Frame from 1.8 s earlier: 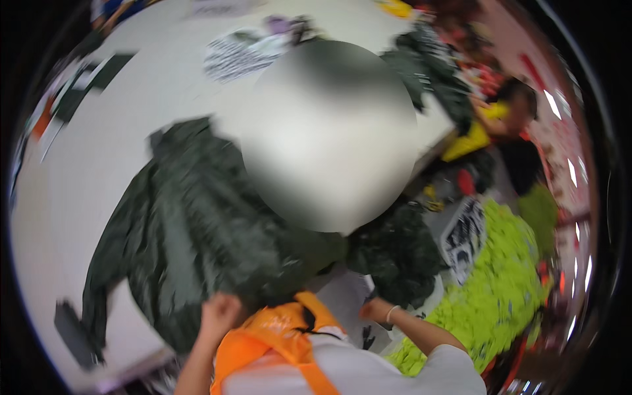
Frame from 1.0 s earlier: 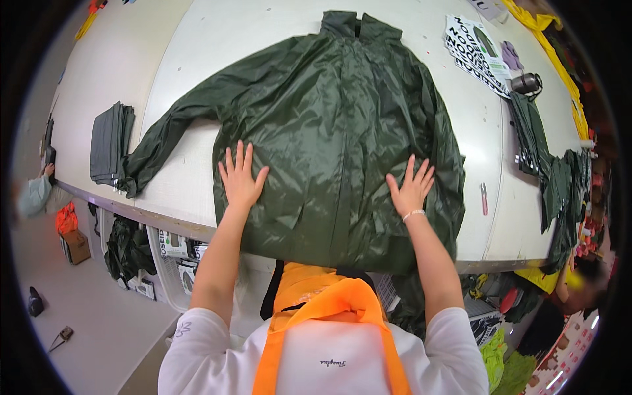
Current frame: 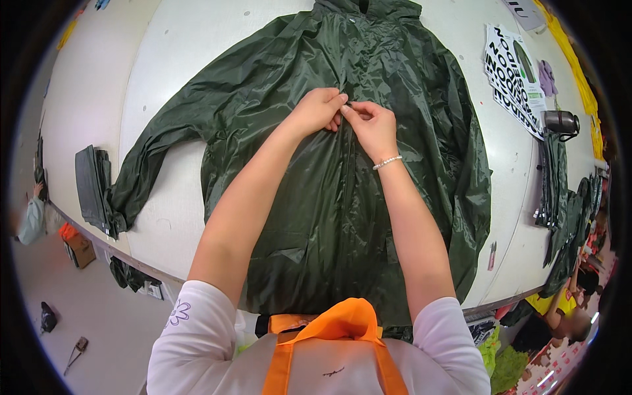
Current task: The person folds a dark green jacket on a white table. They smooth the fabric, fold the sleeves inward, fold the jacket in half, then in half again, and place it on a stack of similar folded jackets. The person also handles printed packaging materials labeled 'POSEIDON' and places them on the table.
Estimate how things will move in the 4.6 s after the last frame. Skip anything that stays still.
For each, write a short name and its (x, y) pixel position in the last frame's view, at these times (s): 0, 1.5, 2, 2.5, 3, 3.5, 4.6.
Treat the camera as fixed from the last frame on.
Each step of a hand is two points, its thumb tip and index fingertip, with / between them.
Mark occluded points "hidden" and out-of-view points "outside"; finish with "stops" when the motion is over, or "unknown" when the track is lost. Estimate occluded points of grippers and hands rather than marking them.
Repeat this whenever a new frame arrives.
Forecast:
dark green rain jacket: (344, 148) (350, 167) (344, 195) (346, 214) (342, 214) (342, 206) (348, 198)
left hand: (345, 97)/(341, 110) (336, 206)/(334, 196) (328, 263)/(316, 263) (331, 271)/(324, 279) (305, 267)/(311, 272) (274, 278)/(266, 259) (320, 277)/(311, 280)
right hand: (344, 110)/(351, 108) (336, 199)/(342, 198) (335, 281)/(340, 275) (332, 276)/(334, 271) (327, 270)/(333, 266) (391, 289)/(415, 277) (333, 288)/(339, 284)

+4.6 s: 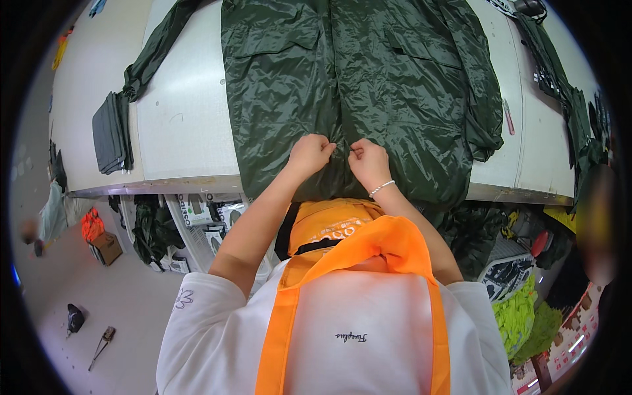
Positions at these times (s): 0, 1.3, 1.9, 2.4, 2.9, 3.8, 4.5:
dark green rain jacket: (341, 54) (350, 45) (335, 29) (334, 23) (327, 24) (308, 17) (237, 31)
pink thread snips: (509, 118) (503, 92) (315, 70) (342, 28) (335, 27) hidden (188, 95)
left hand: (333, 145)/(324, 153) (337, 152)/(335, 124) (285, 108)/(284, 91) (257, 48)/(253, 53) (255, 50)/(251, 56) (139, 84)/(120, 94) (171, 121)/(169, 131)
right hand: (349, 154)/(354, 150) (502, 102)/(504, 97) (312, 75)/(312, 59) (331, 39)/(342, 41) (329, 39)/(338, 36) (327, 76)/(328, 69) (184, 101)/(185, 87)

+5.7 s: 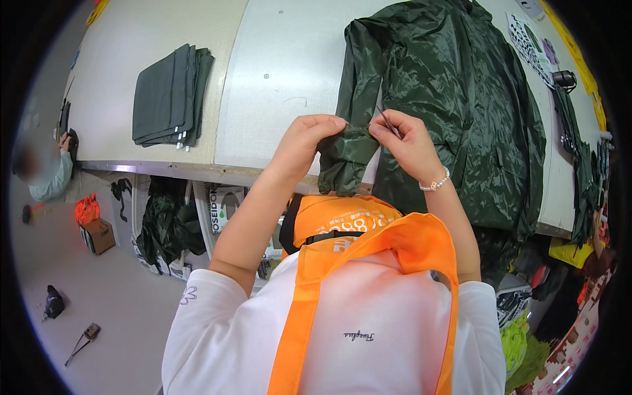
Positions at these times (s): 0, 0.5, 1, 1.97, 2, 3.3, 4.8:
pink thread snips: (389, 123) (390, 128) (376, 146) (379, 135) (379, 134) (376, 127) (375, 135)
left hand: (341, 126)/(348, 131) (360, 155)/(356, 145) (353, 149)/(354, 141) (352, 151)/(349, 140) (352, 150)/(349, 140) (359, 135)/(358, 132) (341, 140)/(332, 136)
right hand: (370, 131)/(371, 131) (369, 132)/(370, 131) (374, 141)/(370, 134) (366, 146)/(371, 152) (366, 144)/(372, 149) (375, 135)/(383, 125) (368, 145)/(371, 133)

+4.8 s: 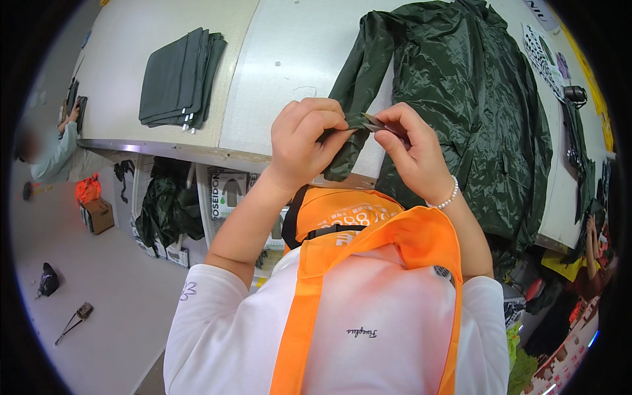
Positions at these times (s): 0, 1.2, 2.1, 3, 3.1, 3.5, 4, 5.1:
dark green rain jacket: (468, 114) (471, 114) (475, 128) (480, 140) (486, 141) (512, 157) (487, 145) (493, 145)
pink thread snips: (383, 126) hidden (458, 143) (483, 187) (485, 190) (491, 204) (445, 219) hidden
left hand: (349, 128)/(340, 123) (384, 151)/(375, 117) (315, 115)/(303, 111) (324, 108)/(326, 100) (350, 124)/(359, 116) (436, 186)/(455, 189) (355, 162)/(358, 143) (492, 164)/(495, 155)
right hand: (375, 135)/(380, 124) (409, 83)/(418, 87) (440, 139)/(450, 123) (363, 177)/(382, 180) (408, 176)/(422, 184) (472, 199)/(484, 200) (446, 217)/(447, 206) (523, 180)/(523, 176)

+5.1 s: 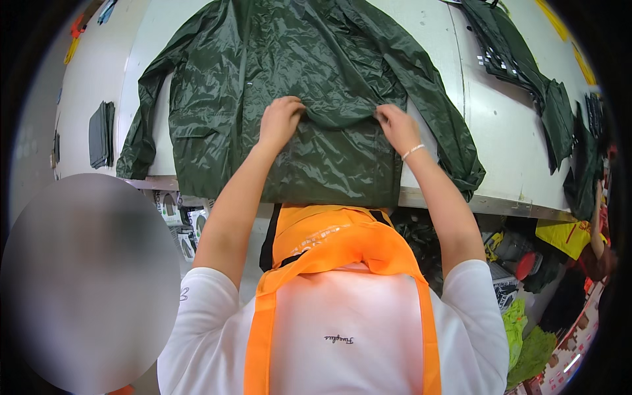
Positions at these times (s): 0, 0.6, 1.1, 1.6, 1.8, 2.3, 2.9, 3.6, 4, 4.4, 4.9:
dark green rain jacket: (281, 94) (275, 92) (286, 87) (302, 101) (317, 118) (312, 139) (322, 135) (307, 125) (309, 126) (302, 119) (305, 122)
pink thread snips: hidden (391, 94) (413, 125) (463, 192) (457, 195) (436, 207) (440, 199) (455, 184) (455, 198) (450, 173) (448, 192)
left hand: (299, 114)/(298, 102) (303, 95)/(295, 98) (306, 126)/(300, 117) (403, 179)/(407, 156) (408, 176)/(410, 153) (390, 187)/(395, 176) (407, 185)/(413, 183) (408, 172)/(412, 174) (415, 170)/(416, 174) (413, 183)/(411, 173) (414, 182)/(415, 171)
right hand: (379, 117)/(379, 111) (382, 98)/(385, 104) (405, 119)/(407, 116) (450, 183)/(460, 176) (410, 205)/(419, 188) (421, 195)/(422, 189) (432, 202)/(438, 194) (437, 181)/(432, 176) (434, 186)/(437, 182) (443, 175)/(448, 162) (438, 191)/(440, 185)

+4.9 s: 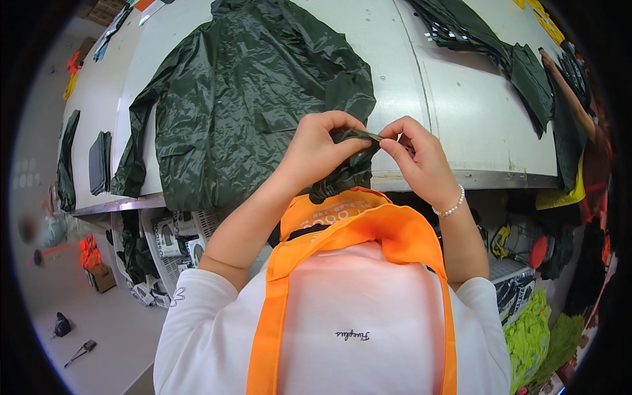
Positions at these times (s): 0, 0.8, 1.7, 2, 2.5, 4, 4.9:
dark green rain jacket: (240, 104) (227, 112) (239, 103) (235, 105) (238, 100) (212, 107) (192, 92)
pink thread snips: (397, 144) hidden (448, 160) (447, 166) hidden hidden (240, 124)
left hand: (360, 144)/(359, 134) (341, 88)/(328, 68) (321, 103)/(314, 79) (337, 130)/(329, 108) (234, 184)/(218, 161) (169, 153)/(166, 146) (215, 125)/(216, 122)
right hand: (384, 145)/(387, 140) (382, 131)/(386, 119) (428, 145)/(440, 136) (435, 152)/(443, 140) (398, 194)/(397, 171) (233, 161)/(231, 152) (222, 124)/(227, 116)

